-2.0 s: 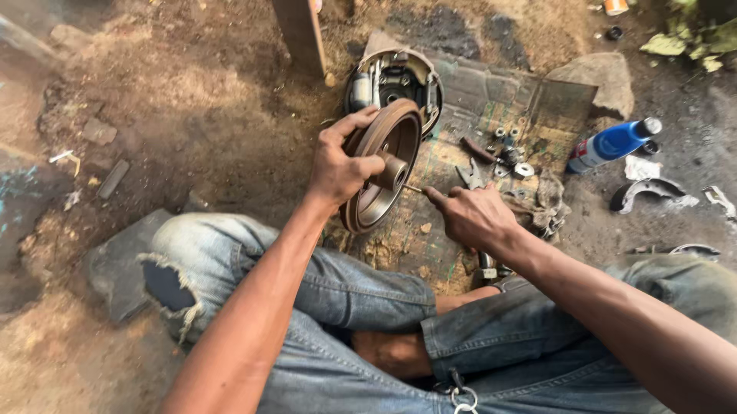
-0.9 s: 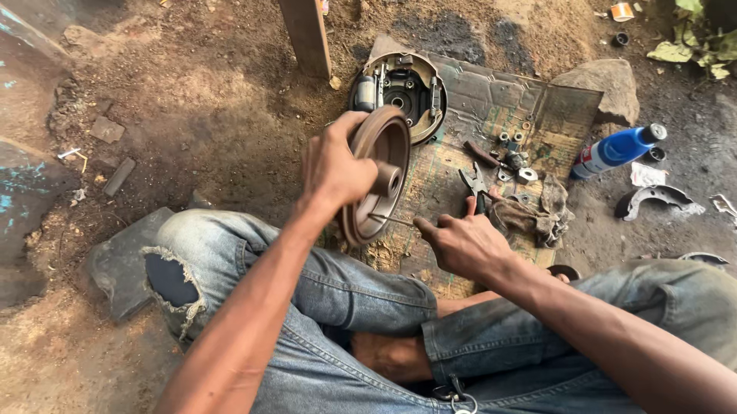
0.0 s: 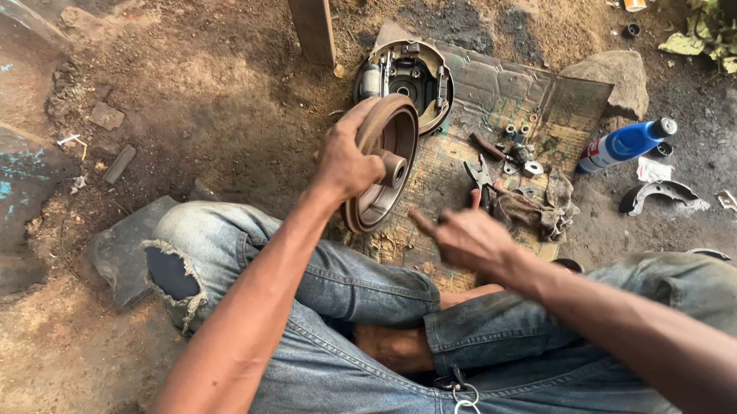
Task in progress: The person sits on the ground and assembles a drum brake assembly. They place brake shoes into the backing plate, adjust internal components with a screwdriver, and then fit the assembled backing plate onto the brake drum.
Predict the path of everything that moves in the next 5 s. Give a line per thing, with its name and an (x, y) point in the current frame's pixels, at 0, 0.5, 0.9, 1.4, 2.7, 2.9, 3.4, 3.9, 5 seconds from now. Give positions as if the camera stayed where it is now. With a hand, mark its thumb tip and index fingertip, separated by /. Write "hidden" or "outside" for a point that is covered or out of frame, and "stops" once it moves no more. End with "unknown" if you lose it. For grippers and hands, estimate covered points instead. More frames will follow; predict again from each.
rusty brake drum: (383, 164) (395, 161) (391, 177) (398, 178) (408, 171) (406, 177) (397, 169) (398, 174) (388, 187)
green-handled screwdriver: (426, 213) (424, 219) (423, 223) hidden (437, 218) (445, 204) (441, 199) (438, 194) hidden
left hand: (374, 160)/(377, 102) (386, 186)/(378, 102) (378, 162)/(388, 105) (406, 163)/(415, 118) (396, 190)/(401, 117) (397, 168)/(397, 116) (407, 148)/(405, 116) (410, 165)/(399, 104) (409, 138)/(402, 135)
right hand: (451, 210)/(414, 190) (455, 219)/(430, 192) (454, 231)/(415, 202) (428, 217)/(449, 234) (455, 213)/(465, 218) (453, 212)/(471, 228) (453, 204)/(474, 218) (450, 209)/(472, 219) (437, 208)/(463, 218)

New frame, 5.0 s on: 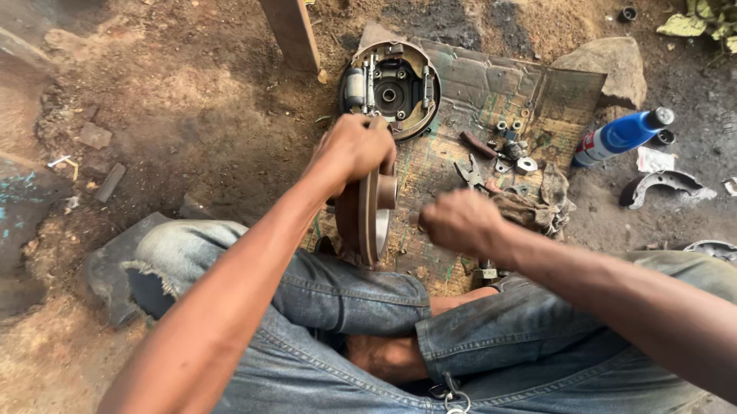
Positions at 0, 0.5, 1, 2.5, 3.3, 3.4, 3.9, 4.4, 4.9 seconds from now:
rusty brake drum: (368, 198) (368, 182) (370, 181) (359, 179) stops
green-handled screwdriver: hidden (418, 189) (412, 219) (406, 174) (411, 211) (410, 210) (407, 206) (410, 203) (410, 199)
left hand: (385, 148)/(381, 144) (369, 198)/(361, 117) (375, 206)/(362, 115) (367, 167)/(356, 109) (383, 122)/(381, 134) (387, 125)/(383, 138) (385, 112)/(387, 128) (366, 173)/(337, 117) (383, 118)/(367, 132)
right hand: (423, 215)/(449, 223) (421, 206)/(450, 217) (423, 199)/(441, 213) (414, 187)/(442, 199) (423, 204)/(441, 206) (422, 198)/(442, 203) (415, 204)/(446, 212) (404, 205)/(441, 221) (406, 206)/(436, 217)

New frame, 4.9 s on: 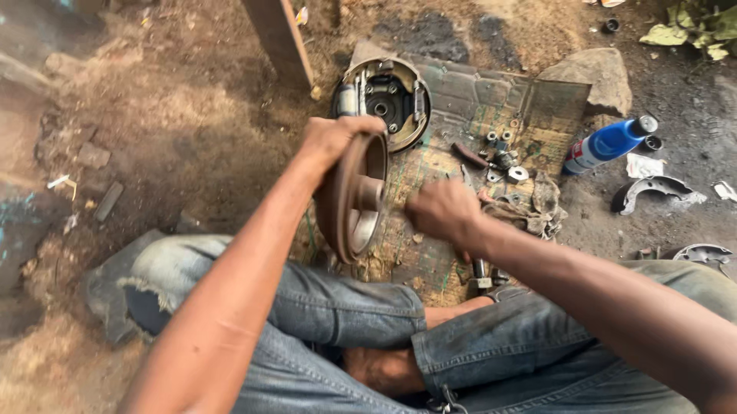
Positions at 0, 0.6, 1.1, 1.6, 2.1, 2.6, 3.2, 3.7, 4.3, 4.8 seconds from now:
rusty brake drum: (356, 193) (362, 191) (369, 192) (365, 197) (359, 192) (368, 192) (365, 184) (365, 186) (368, 182) (362, 179)
green-handled screwdriver: (405, 208) (410, 207) (414, 206) (407, 204) (403, 215) (399, 227) (405, 203) (406, 206) (412, 179) (419, 174)
left hand: (375, 129)/(360, 143) (389, 127)/(370, 146) (401, 124)/(384, 147) (398, 134)/(373, 152) (348, 218)/(340, 129) (383, 175)/(364, 123) (381, 164)/(368, 120) (388, 163)/(377, 120) (387, 165)/(372, 121) (387, 128)/(374, 122)
right hand: (402, 215)/(433, 225) (417, 209)/(440, 221) (419, 219)/(438, 229) (406, 213)/(437, 227) (409, 220)/(431, 233) (401, 223)/(426, 231) (403, 216)/(430, 228) (413, 216)/(426, 225) (428, 185)/(445, 195) (425, 183)/(438, 200)

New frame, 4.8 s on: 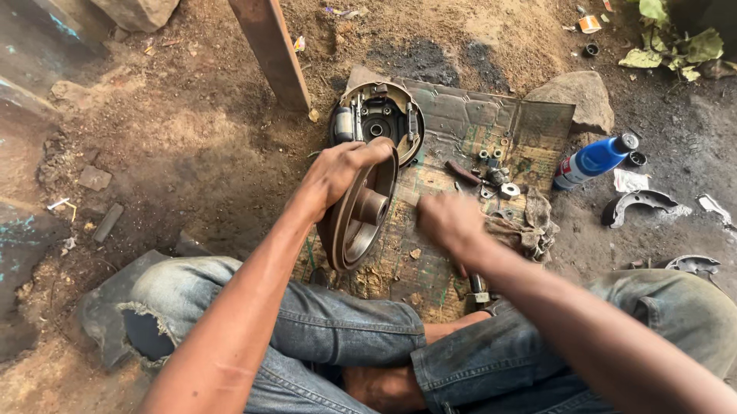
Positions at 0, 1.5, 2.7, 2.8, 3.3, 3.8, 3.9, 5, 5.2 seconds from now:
rusty brake drum: (359, 205) (362, 207) (336, 216) (335, 217) (345, 219) (342, 224) (337, 227) (344, 223) (345, 225)
green-handled screwdriver: (415, 200) (419, 196) (393, 296) stops
dirty brown rag: (525, 230) (525, 230) (345, 195) (350, 182) (333, 268) (349, 207) (359, 199) (366, 197) (359, 185)
left hand: (383, 157)/(370, 151) (379, 173)/(363, 146) (336, 177)/(337, 158) (339, 181)/(339, 159) (346, 187)/(348, 163) (353, 180)/(355, 165) (350, 173)/(357, 165) (353, 167)/(361, 165) (352, 170)/(366, 167)
right hand: (420, 207)/(433, 224) (421, 203)/(449, 220) (398, 198)/(359, 174) (387, 192)/(364, 172) (346, 272)/(343, 261) (369, 172)/(356, 181) (356, 197)/(347, 206) (377, 206)/(372, 201) (371, 191)/(368, 192)

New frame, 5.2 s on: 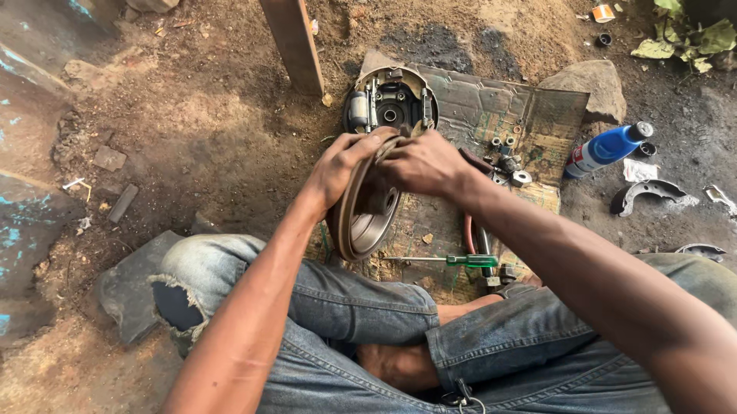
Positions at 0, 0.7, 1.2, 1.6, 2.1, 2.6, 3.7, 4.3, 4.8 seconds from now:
rusty brake drum: (366, 199) (363, 196) (371, 195) (370, 191) (372, 191) (368, 193) (414, 196) (398, 200) (396, 210)
backing plate with brake shoes: (390, 114) (390, 114) (390, 114) (390, 114) (390, 114) (395, 106) (552, 108) (484, 124) (392, 166)
dirty brown rag: (389, 155) (388, 167) (420, 149) (377, 259) (546, 203) (566, 215) stops
left hand: (378, 142)/(387, 143) (374, 140)/(372, 144) (376, 140)/(373, 144) (375, 141)/(371, 140) (378, 157)/(364, 135) (361, 178)/(364, 137) (383, 166)/(387, 171) (355, 175)/(336, 157) (323, 108)/(374, 142)
right hand: (389, 169)/(386, 170) (409, 160)/(393, 163) (411, 175)/(409, 164) (396, 261)/(386, 257) (525, 197)/(552, 195) (415, 112)/(433, 124) (578, 128)/(585, 122) (509, 140)/(516, 125) (431, 184)/(424, 168)

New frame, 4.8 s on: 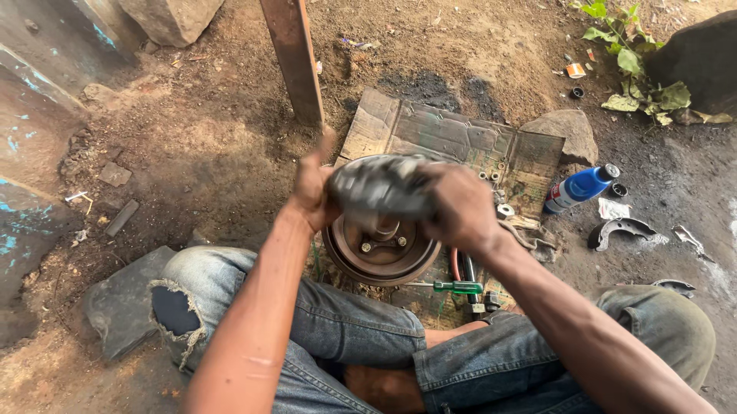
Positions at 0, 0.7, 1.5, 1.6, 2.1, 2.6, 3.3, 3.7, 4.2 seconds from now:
backing plate with brake shoes: (383, 190) (392, 200) (393, 209) (394, 211) (411, 185) (403, 195) (395, 189) (394, 188) (397, 194)
left hand: (325, 138)/(368, 170) (348, 171)/(359, 170) (354, 182)/(354, 161) (357, 180)/(361, 161) (355, 153)/(382, 180) (352, 149)/(369, 186) (343, 146)/(357, 159) (340, 148)/(350, 176) (345, 150)/(348, 181)
right hand: (417, 208)/(411, 193) (440, 187)/(432, 178) (429, 198)/(432, 180) (433, 198)/(436, 180) (446, 199)/(450, 172) (471, 169)/(448, 206) (467, 175)/(429, 215) stops

